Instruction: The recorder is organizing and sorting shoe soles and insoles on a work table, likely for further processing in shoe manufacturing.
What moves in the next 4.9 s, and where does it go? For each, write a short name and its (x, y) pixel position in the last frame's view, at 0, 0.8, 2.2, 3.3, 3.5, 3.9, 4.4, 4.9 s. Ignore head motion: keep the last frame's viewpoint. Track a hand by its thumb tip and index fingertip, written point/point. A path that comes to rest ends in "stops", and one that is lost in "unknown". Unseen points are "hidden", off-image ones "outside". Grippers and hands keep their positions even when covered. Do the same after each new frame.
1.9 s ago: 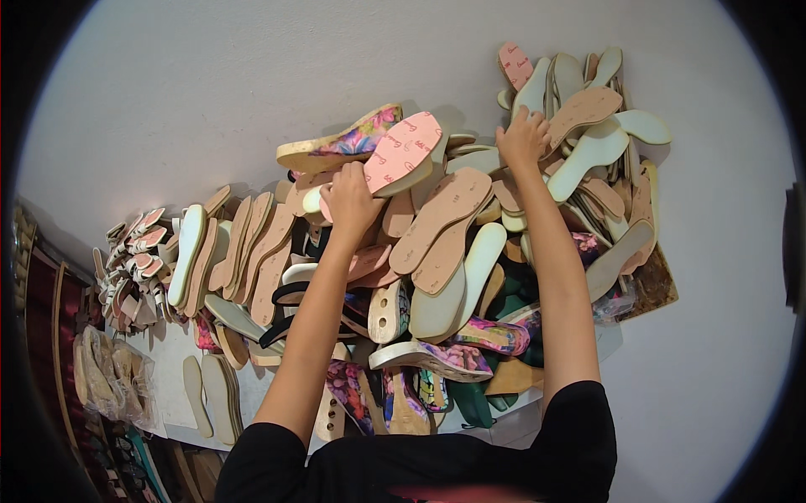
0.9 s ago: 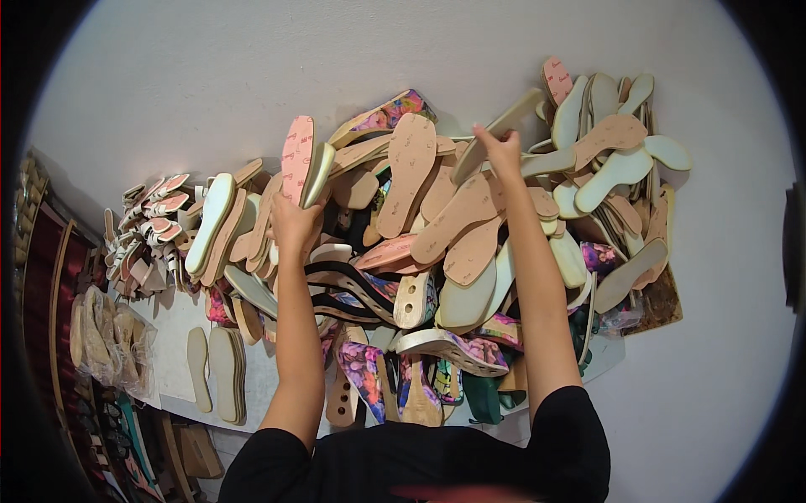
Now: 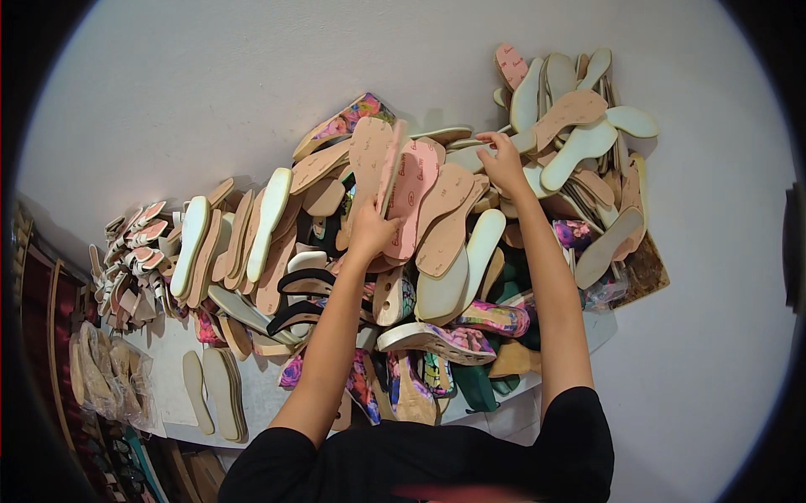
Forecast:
olive insole with pink printed back: (389, 182) (354, 243) (197, 388) (198, 392) (199, 392) (200, 390) (194, 396) (194, 396)
gray-beige insole with pink back: (413, 195) (431, 221) (242, 378) (244, 382) (245, 382) (252, 378) (240, 384) (242, 383)
left hand: (400, 220)/(382, 204) (357, 243)/(371, 241) (204, 390)/(191, 378) (217, 398)/(194, 389) (218, 397)/(194, 391) (217, 385)/(193, 380) (211, 374)/(198, 364) (208, 376)/(219, 360)
right hand: (480, 151)/(479, 140) (434, 235)/(428, 222) (243, 381)/(250, 362) (248, 388)/(254, 366) (248, 388)/(256, 365) (241, 378)/(265, 363) (241, 366)/(260, 352) (252, 365)/(253, 351)

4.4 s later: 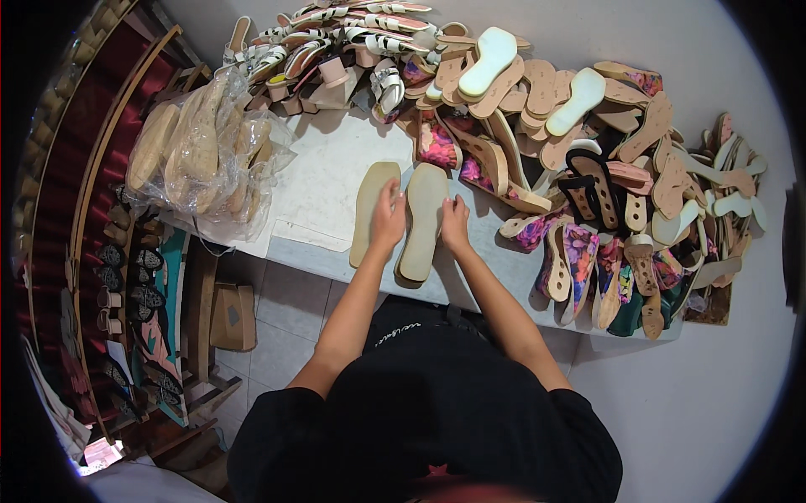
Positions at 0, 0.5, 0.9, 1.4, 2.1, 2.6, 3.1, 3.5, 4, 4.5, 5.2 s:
olive insole with pink printed back: (370, 211) (370, 211) (370, 211) (370, 211) (370, 211) (372, 213) (372, 207) (396, 210) stops
gray insole with pink printed back: hidden hidden hidden hidden hidden hidden hidden hidden (644, 218) (644, 218) (655, 193)
tan insole with pale edge: hidden hidden hidden hidden hidden hidden hidden hidden (660, 186) (660, 186) (710, 191)
left hand: (401, 195)/(383, 179) (399, 196)/(407, 185) unknown
right hand: (438, 202)/(455, 199) (454, 206)/(447, 194) (450, 233)/(445, 212) (448, 254)/(442, 229) (437, 245)/(445, 225) (412, 212)/(416, 192) (433, 216)/(439, 197) (563, 204)/(567, 196) (689, 238)/(690, 234) (685, 227)/(693, 222) (699, 212)/(701, 207)

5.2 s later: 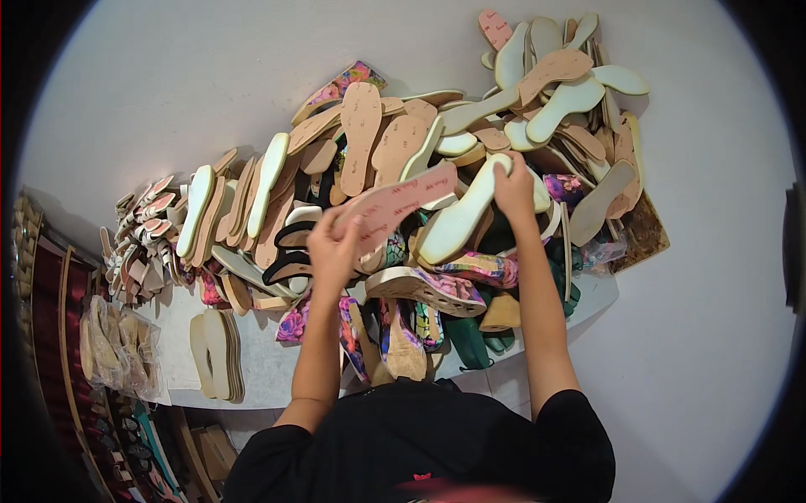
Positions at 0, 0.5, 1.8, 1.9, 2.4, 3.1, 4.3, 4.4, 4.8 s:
gray insole with pink printed back: (393, 204) (284, 207) (316, 255) (304, 265) (310, 259) (308, 258) (371, 201) (364, 197) (318, 233)
gray insole: (479, 111) (479, 111) (479, 111) (479, 111) (479, 111) (468, 112) (430, 174) (424, 186) (364, 229)
yellow-edged white insole with tan back: (466, 209) (475, 135) (412, 139) (414, 138) (393, 139) (339, 197) stops
tan insole with pale edge: (423, 148) (391, 185) (391, 185) (391, 185) (391, 185) (391, 185) hidden hidden hidden
left hand: (357, 218)/(353, 211) (254, 239)/(252, 230) (281, 239)/(288, 228) (277, 242)/(288, 232) (291, 239)/(299, 229) (300, 249)/(296, 228) (375, 201)/(362, 177) (377, 207)/(348, 177) (333, 250)/(300, 223)
right hand: (499, 164)/(505, 153) (535, 141)/(542, 142) (404, 166)/(406, 135) (415, 158)/(395, 133) (388, 148)/(381, 142) (486, 107)/(483, 99) (447, 210)/(422, 192) (437, 226)/(415, 205) (367, 269)/(367, 240)

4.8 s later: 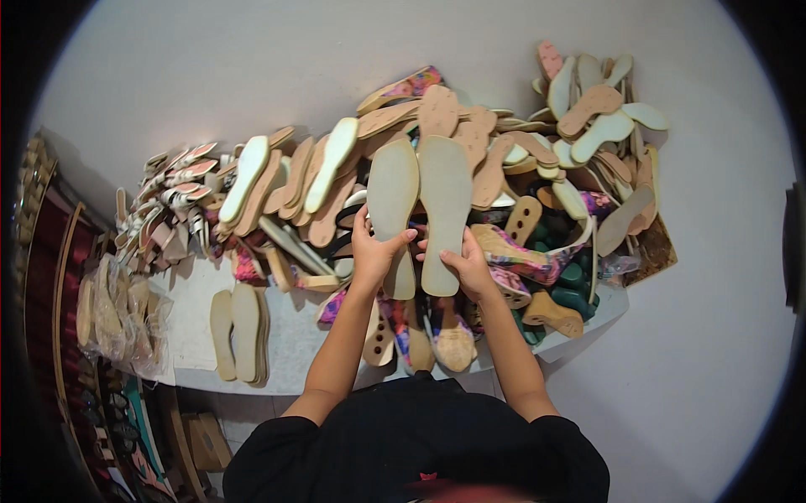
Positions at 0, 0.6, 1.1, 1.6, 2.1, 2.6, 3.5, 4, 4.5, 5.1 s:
gray insole with pink printed back: (394, 214) (220, 300) (235, 330) (229, 330) (228, 333) (228, 333) (231, 329) (235, 324) (235, 324) (228, 329)
gray insole: (443, 214) (262, 309) (237, 331) (239, 334) (246, 333) (248, 332) (238, 335) stops
left hand: (413, 230)/(375, 202) (211, 307)/(207, 295) (225, 333)/(219, 323) (230, 327)/(220, 317) (231, 308)/(245, 297) (235, 310)/(245, 298) (242, 328)/(215, 314) (245, 318)/(218, 298) (244, 317)/(216, 298) (245, 361)/(215, 338)
right hand: (442, 251)/(441, 226) (286, 305)/(297, 278) (260, 332)/(261, 302) (261, 336)/(261, 305) (267, 307)/(281, 287) (271, 301)/(278, 289) (248, 309)/(250, 280) (245, 321)/(249, 282) (245, 320)/(251, 282) (242, 324)/(241, 287)

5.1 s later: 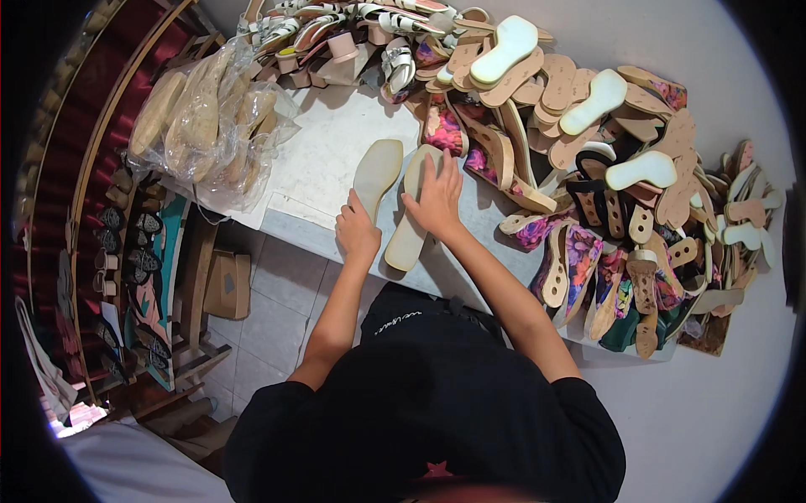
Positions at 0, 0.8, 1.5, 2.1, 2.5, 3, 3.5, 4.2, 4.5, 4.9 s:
tan insole with white foam face: hidden hidden hidden (684, 180) (684, 180) (684, 180) (684, 180) (692, 152) (665, 175) (665, 175)
tan square-toed insole: hidden hidden hidden hidden hidden hidden (709, 166) (753, 220) (740, 235) (733, 250)
tan insole with white foam face: hidden hidden hidden hidden hidden hidden hidden (702, 163) (675, 148) (719, 151)
left hand: (373, 232)/(349, 193) (372, 252)/(354, 229) (362, 249)/(335, 194) (620, 215)/(626, 189) (686, 246)/(689, 229) (693, 209)/(691, 186) (691, 212)/(689, 191) (698, 153)/(699, 148) (663, 140)/(663, 138) (705, 150)/(701, 145)
right hand: (407, 194)/(432, 154) (379, 161)/(391, 140) (391, 149)/(397, 121) (670, 225)/(674, 215) (698, 255)/(705, 246) (702, 179)/(705, 174) (695, 174)/(693, 172) (722, 217)/(726, 217) (699, 246)/(704, 242) (688, 264)/(695, 260)

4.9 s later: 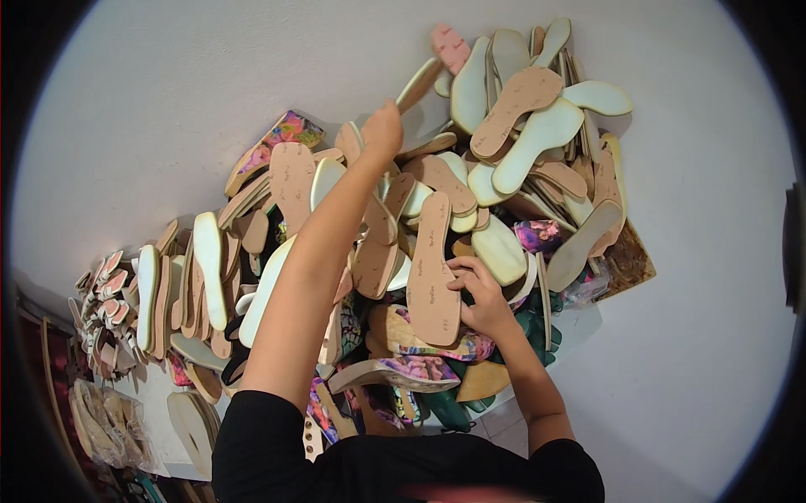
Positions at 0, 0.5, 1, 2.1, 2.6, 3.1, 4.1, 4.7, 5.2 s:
yellow-edged white insole with tan back: (262, 289) (262, 289) (262, 289) (216, 276) (209, 276) (174, 321) (174, 321) (166, 311) (181, 299)
tan insole with white foam face: (326, 185) (326, 185) (326, 185) (326, 185) (326, 185) (339, 220) (295, 239) (289, 246) (289, 246)
tan square-toed insole: (433, 268) (382, 316) (170, 326) stops
tan insole with white foam face: (409, 96) (238, 180) (212, 271) (204, 273) hidden hidden hidden hidden hidden
pale white foam insole: hidden hidden hidden (419, 151) (316, 157) (243, 252) (253, 255) (227, 239) (237, 251)
white insole with tan printed back: hidden (359, 203) (359, 203) (359, 203) (359, 203) (368, 188) (355, 193) (360, 190) (387, 150)
left hand: (396, 115)/(390, 115) (230, 187)/(213, 166) (192, 255)/(178, 249) (236, 278)/(234, 266) (213, 249)/(195, 244) (329, 271)/(313, 259) (276, 278)/(241, 262) (239, 280)/(219, 259) (243, 298)/(231, 288)
right hand: (452, 296)/(456, 284) (414, 277)/(427, 263) (307, 236)/(298, 198) (441, 157)/(434, 122) (339, 192)/(317, 172) (365, 215)/(380, 207) (308, 280)/(308, 262) (380, 200)/(370, 188) (432, 113)/(445, 107)

